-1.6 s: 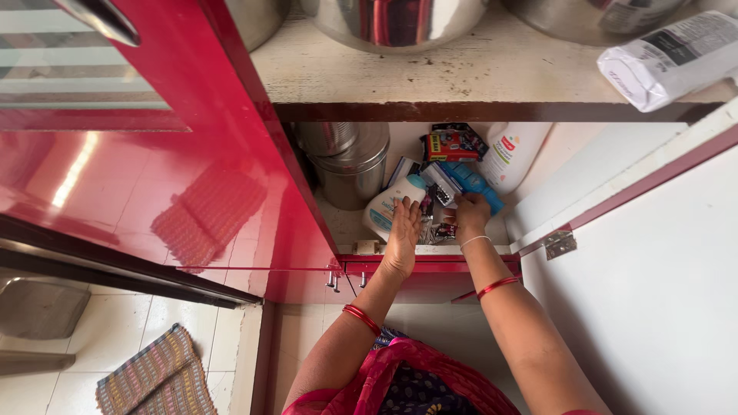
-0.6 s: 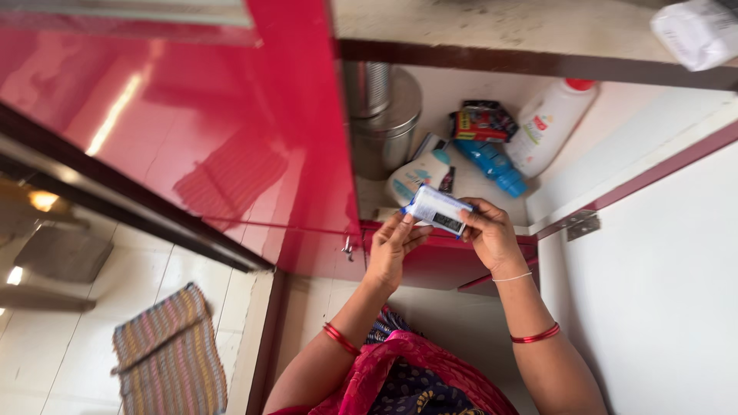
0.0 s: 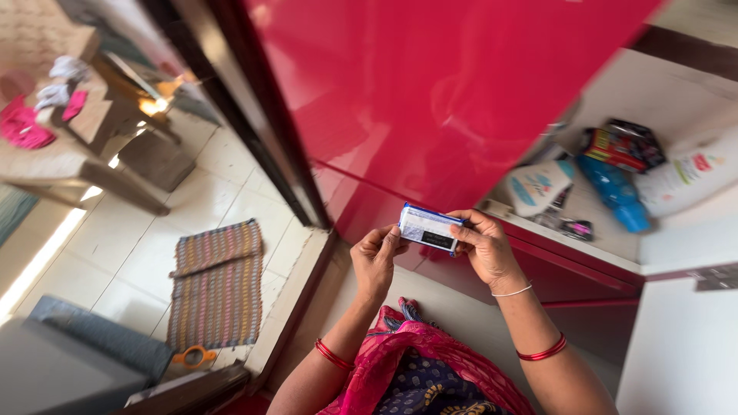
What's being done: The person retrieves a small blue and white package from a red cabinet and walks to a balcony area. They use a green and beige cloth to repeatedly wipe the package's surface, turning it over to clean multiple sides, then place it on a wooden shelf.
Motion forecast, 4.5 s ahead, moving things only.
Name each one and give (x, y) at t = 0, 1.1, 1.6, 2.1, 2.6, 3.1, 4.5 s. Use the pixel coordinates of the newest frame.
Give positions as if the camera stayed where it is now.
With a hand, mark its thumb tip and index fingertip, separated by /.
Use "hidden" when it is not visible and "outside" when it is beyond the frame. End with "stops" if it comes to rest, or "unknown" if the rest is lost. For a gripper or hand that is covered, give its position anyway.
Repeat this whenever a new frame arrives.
blue and white Rin soap package: (430, 228) (217, 255) (171, 236) (150, 207) (110, 206) (51, 197) outside
left hand: (395, 229)/(402, 226) (177, 258)/(187, 253) (127, 245)/(144, 245) (118, 215)/(139, 208) (76, 222)/(98, 212) (17, 213)/(40, 201) outside
right hand: (454, 226)/(449, 218) (238, 243)/(232, 235) (191, 216)/(188, 220) (164, 182)/(159, 189) (123, 179)/(117, 189) (57, 194)/(60, 180) outside

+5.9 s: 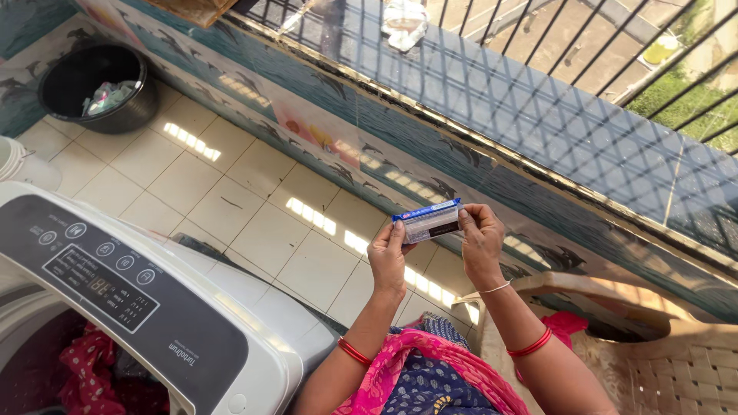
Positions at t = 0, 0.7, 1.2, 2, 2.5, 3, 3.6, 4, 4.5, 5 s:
blue and white Rin soap package: (429, 221) (353, 132) (319, 96) (204, 50) (139, 30) (113, 14) outside outside outside outside
left hand: (398, 222)/(409, 220) (326, 143)/(336, 142) (292, 101)/(301, 100) (166, 52)/(186, 54) (120, 31)/(113, 42) (93, 16)/(87, 22) outside outside outside outside
right hand: (463, 209)/(459, 210) (375, 110)/(375, 114) (339, 78)/(337, 82) (216, 53)/(212, 41) (164, 29)/(145, 21) (129, 6)/outside outside outside outside outside

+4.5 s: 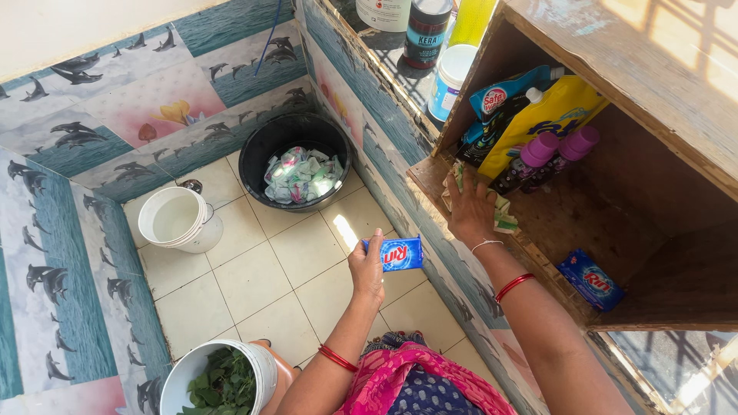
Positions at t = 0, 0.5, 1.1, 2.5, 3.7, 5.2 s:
blue and white Rin soap package: (395, 254) (393, 258) (436, 315) (405, 321) (448, 281) (522, 285)
green and beige cloth: (479, 199) (451, 205) (443, 249) (432, 257) (500, 296) (413, 283)
left hand: (376, 232)/(381, 242) (378, 233)/(381, 241) (433, 275)/(417, 249) (414, 276)/(410, 253) (430, 240)/(433, 250) (399, 262)/(397, 259)
right hand: (452, 212)/(451, 176) (463, 209)/(471, 183) (464, 241)/(455, 213) (471, 234)/(452, 221) (513, 271)/(513, 274) (424, 257)/(421, 256)

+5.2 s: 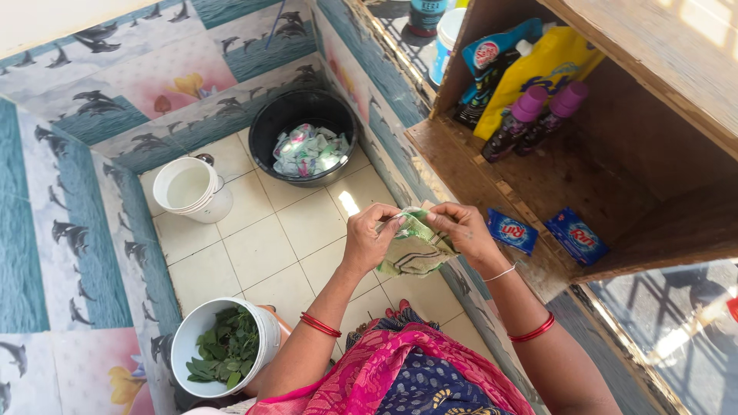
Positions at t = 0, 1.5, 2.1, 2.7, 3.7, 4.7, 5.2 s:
green and beige cloth: (415, 242) (364, 242) (382, 260) (377, 248) (393, 241) (417, 225) (372, 240)
left hand: (401, 218)/(399, 216) (356, 223)/(347, 226) (368, 231)/(362, 210) (337, 222)/(334, 221) (349, 259)/(367, 213) (364, 295)/(399, 242) (379, 256)/(346, 212)
right hand: (427, 217)/(424, 217) (393, 245)/(390, 222) (374, 251)/(378, 237) (395, 223)/(406, 223) (405, 224)/(398, 215) (425, 192)/(425, 184) (393, 235)/(390, 232)

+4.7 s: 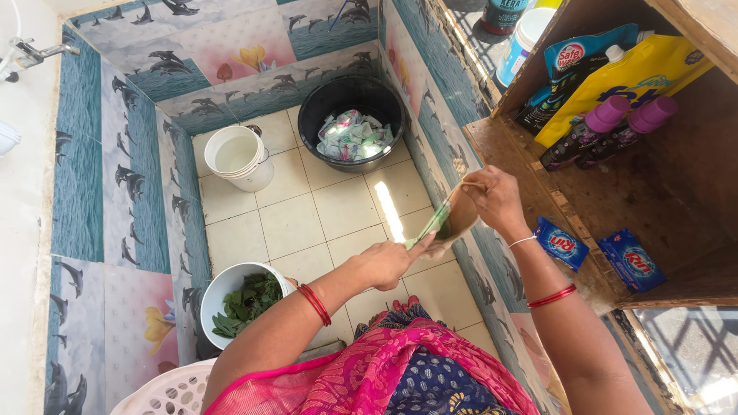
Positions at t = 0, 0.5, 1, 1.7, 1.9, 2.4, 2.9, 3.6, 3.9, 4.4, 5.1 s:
green and beige cloth: (450, 219) (402, 224) (404, 212) (418, 228) (429, 222) (444, 222) (429, 227) (439, 220) (434, 228) (431, 224) (441, 220)
left hand: (384, 275)/(429, 232) (406, 241)/(382, 194) (418, 197)/(390, 177) (409, 206)/(409, 180) (423, 207)/(418, 220) (423, 210)/(433, 212) (412, 202)/(423, 196) (406, 190)/(422, 194) (394, 182)/(429, 195) (417, 201)/(422, 194) (394, 197)/(412, 178)
right hand: (465, 188)/(466, 181) (425, 223)/(423, 219) (418, 229)/(418, 217) (427, 206)/(434, 197) (442, 195)/(453, 189) (467, 171)/(471, 165) (454, 208)/(448, 204) (468, 203)/(467, 209) (464, 202)/(462, 206) (490, 190)/(447, 206) (474, 222)/(474, 210)

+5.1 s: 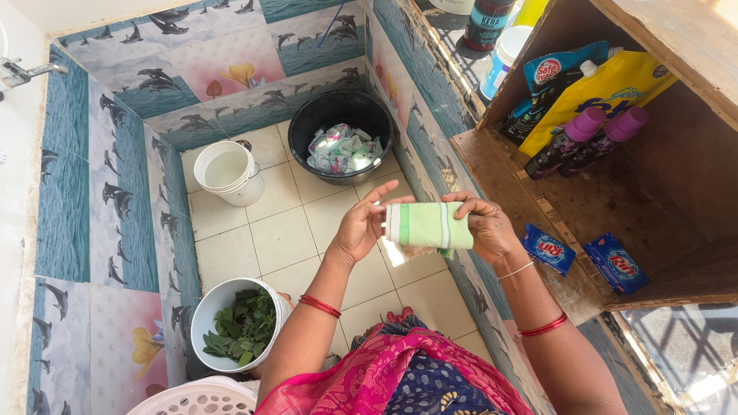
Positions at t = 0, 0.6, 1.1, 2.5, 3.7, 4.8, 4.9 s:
blue and white Rin soap package: (549, 249) (549, 249) (549, 249) (529, 230) (474, 226) (430, 217) (431, 217)
green and beige cloth: (428, 226) (442, 233) (481, 228) (529, 248) (477, 219) (434, 211) (437, 200)
left hand: (380, 205)/(397, 186) (430, 232)/(427, 221) (469, 229)/(463, 237) (500, 247)/(518, 216) (453, 190)/(482, 202) (412, 184)/(441, 189) (412, 187)/(437, 189)
right hand: (460, 225)/(459, 215) (486, 204)/(449, 210) (490, 230)/(489, 219) (520, 272)/(533, 245) (484, 245)/(475, 215) (448, 228)/(436, 206) (451, 221)/(439, 193)

